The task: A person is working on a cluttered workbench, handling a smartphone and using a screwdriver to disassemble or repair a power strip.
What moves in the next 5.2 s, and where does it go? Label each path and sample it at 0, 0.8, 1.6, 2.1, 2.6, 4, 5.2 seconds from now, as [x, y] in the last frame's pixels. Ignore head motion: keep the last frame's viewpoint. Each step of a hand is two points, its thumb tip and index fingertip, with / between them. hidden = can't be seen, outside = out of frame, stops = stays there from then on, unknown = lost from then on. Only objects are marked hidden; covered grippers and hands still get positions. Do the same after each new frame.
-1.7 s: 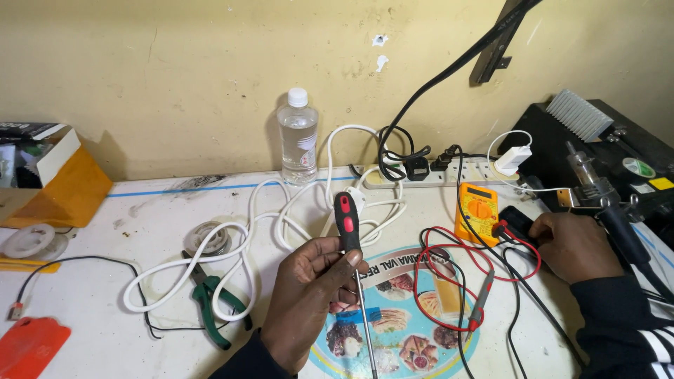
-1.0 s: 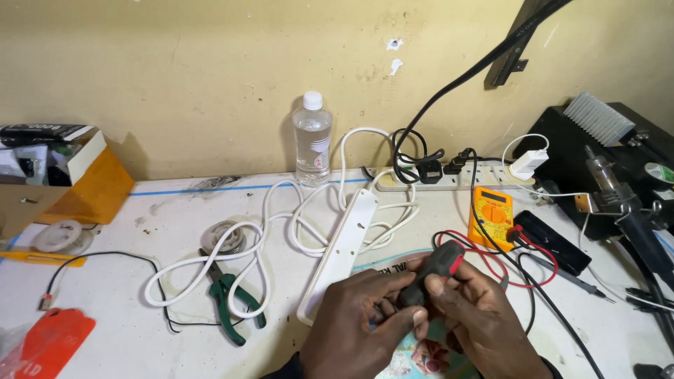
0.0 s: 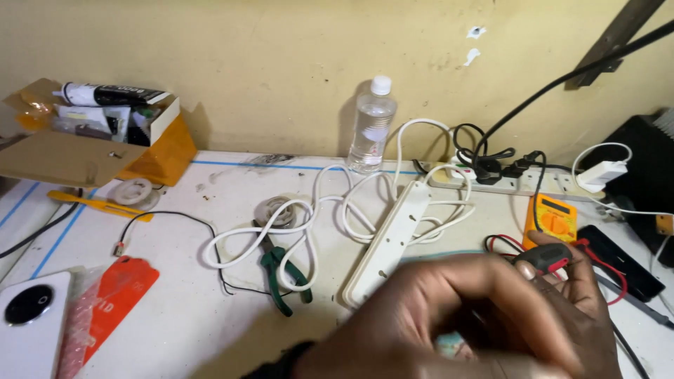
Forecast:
black and red screwdriver: [527, 265] [546, 280] [519, 271] [510, 271] [495, 307] [496, 256] [494, 244]
white power strip with cord: [388, 245] [400, 237] [402, 239] [399, 240] [400, 237] [392, 236] [389, 235]
left hand: [521, 325]/[510, 297] [403, 274]/[406, 232] [414, 266]/[409, 239] [409, 269]/[411, 240] [411, 268]/[403, 242] [403, 266]/[406, 221] [383, 215]/[399, 237]
right hand: [527, 273]/[537, 236] [561, 282]/[630, 286] [526, 288]/[548, 253] [532, 290]/[508, 278] [482, 298]/[464, 288] [524, 255]/[512, 270] [532, 236]/[511, 245]

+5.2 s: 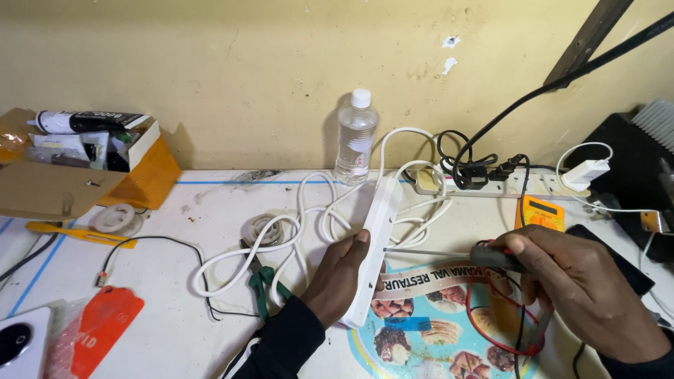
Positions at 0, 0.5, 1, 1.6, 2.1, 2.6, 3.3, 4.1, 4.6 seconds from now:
black and red screwdriver: [476, 255] [477, 256] [476, 266] [479, 260] [479, 260] [486, 253] [493, 236] [500, 247] [517, 245]
white power strip with cord: [374, 249] [372, 250] [373, 252] [371, 250] [371, 251] [376, 253] [384, 260] stops
left hand: [365, 231]/[383, 252] [368, 231]/[386, 248] [370, 233]/[383, 258] [370, 232]/[386, 251] [370, 232]/[385, 257] [374, 233]/[389, 255] [375, 237]/[398, 265] [379, 239]/[403, 249] [381, 236]/[402, 263]
right hand: [512, 245]/[493, 254] [489, 275]/[504, 241] [494, 277]/[490, 268] [499, 276]/[516, 252] [499, 277]/[514, 241] [507, 262]/[545, 226] [455, 244]/[457, 235] [421, 249]/[407, 251] [453, 247]/[442, 252]

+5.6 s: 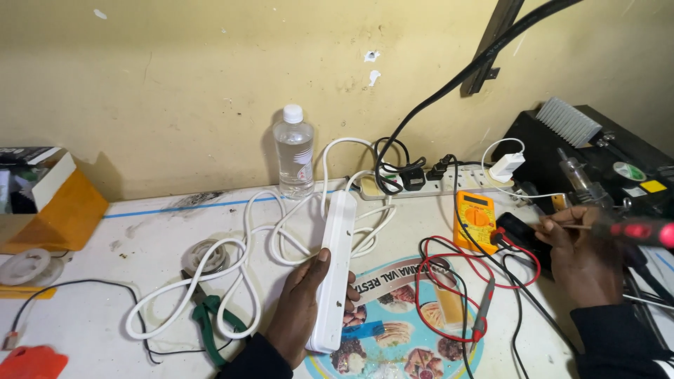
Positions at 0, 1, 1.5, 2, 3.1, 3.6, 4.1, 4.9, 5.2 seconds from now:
black and red screwdriver: [602, 228] [610, 200] [586, 217] [496, 283] [461, 261] [451, 262] [438, 257] [423, 268] [430, 272]
white power strip with cord: [334, 268] [330, 281] [331, 296] [330, 301] [324, 318] [325, 318] [331, 326] [332, 336] [333, 340]
left hand: [327, 249]/[353, 275] [334, 251]/[350, 259] [327, 264]/[362, 286] [332, 255]/[349, 232] [343, 256]/[351, 243] [346, 258]/[354, 246] [349, 283]/[346, 250] [352, 299]/[341, 277] [351, 302]/[350, 272]
right hand: [547, 218]/[555, 221] [572, 217]/[553, 217] [566, 213]/[548, 210] [504, 268]/[473, 241] [480, 260]/[536, 251] [465, 274]/[511, 262] [468, 260]/[447, 254] [435, 274]/[435, 281] [444, 283]/[422, 270]

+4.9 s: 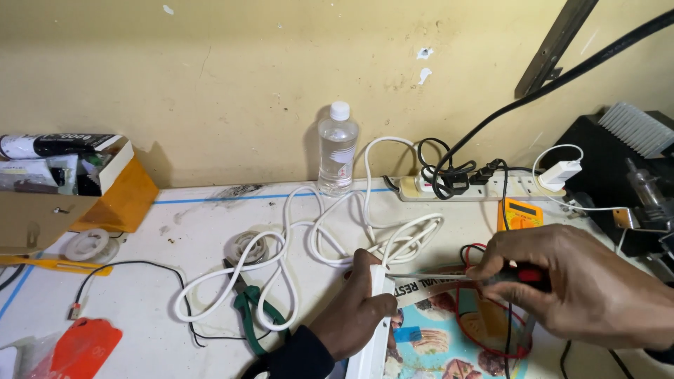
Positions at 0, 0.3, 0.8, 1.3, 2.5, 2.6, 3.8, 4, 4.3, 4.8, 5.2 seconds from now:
black and red screwdriver: [472, 277] [484, 282] [471, 274] [477, 279] [476, 242] [461, 243] [467, 241] [466, 241] [468, 249] [465, 228] [460, 226]
left hand: [393, 302]/[381, 279] [393, 305]/[390, 274] [395, 308]/[389, 275] [393, 305]/[387, 269] [392, 296]/[384, 259] [386, 294]/[377, 256] [387, 292]/[377, 262] [388, 292]/[376, 259] [388, 291]/[375, 264] [394, 295]/[384, 263] [393, 286]/[385, 257]
right hand: [485, 284]/[485, 291] [499, 296]/[475, 280] [495, 284]/[475, 278] [482, 272]/[471, 279] [492, 252]/[503, 233] [491, 243]/[491, 236] [480, 248]/[498, 251] [477, 260]/[477, 222] [487, 255]/[471, 255] [461, 234]/[492, 193] [394, 247]/[408, 245]

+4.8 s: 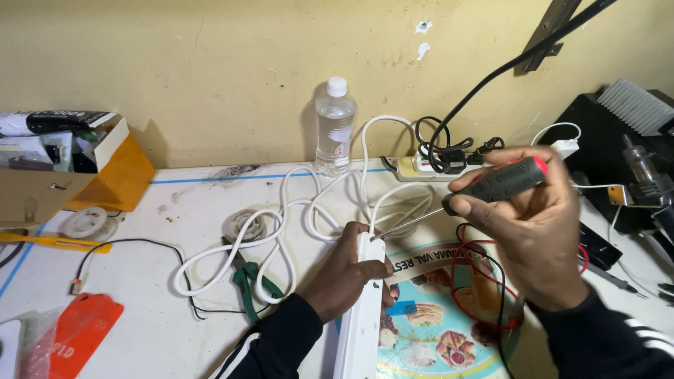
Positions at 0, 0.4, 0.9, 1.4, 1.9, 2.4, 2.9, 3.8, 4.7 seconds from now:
black and red screwdriver: [458, 202] [454, 203] [430, 182] [443, 188] [480, 193] outside [655, 194] [467, 204] [474, 243]
white power strip with cord: [361, 311] [358, 309] [360, 318] [360, 315] [360, 312] [362, 301] [359, 294] [353, 302] [358, 315]
left hand: [389, 271]/[379, 241] [388, 262]/[381, 236] [384, 257]/[379, 229] [383, 259]/[379, 234] [388, 259]/[378, 235] [391, 262]/[381, 237] [388, 243]/[391, 240] [359, 216]/[385, 231] [371, 220]/[385, 253]
right hand: [454, 208]/[485, 167] [389, 224]/[403, 222] [383, 214]/[376, 207] [381, 218]/[378, 226] [418, 215]/[423, 215] [574, 214]/[624, 200] [607, 199]/[645, 225] [468, 199]/[528, 159] [481, 231]/[512, 274]

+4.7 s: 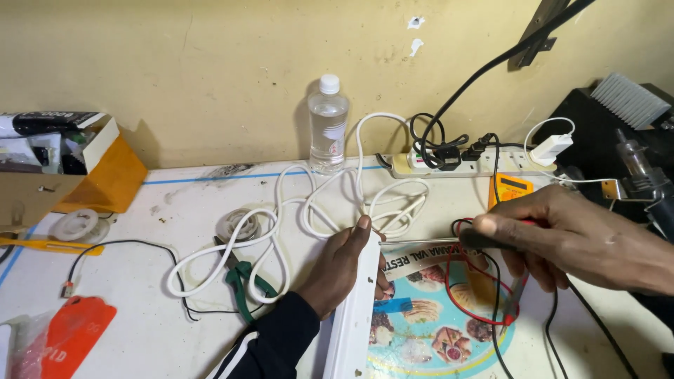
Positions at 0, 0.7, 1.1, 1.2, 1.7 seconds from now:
black and red screwdriver: [470, 238] [468, 244] [457, 240] [457, 236] [460, 212]
left hand: [366, 216]/[381, 249] [376, 223]/[388, 241] [372, 220]/[365, 236] [368, 216]/[372, 239] [351, 207]/[378, 228]
right hand: [476, 225]/[507, 267] [474, 256]/[465, 238] [455, 243]/[466, 244] [464, 236]/[464, 239] [470, 195]/[472, 217]

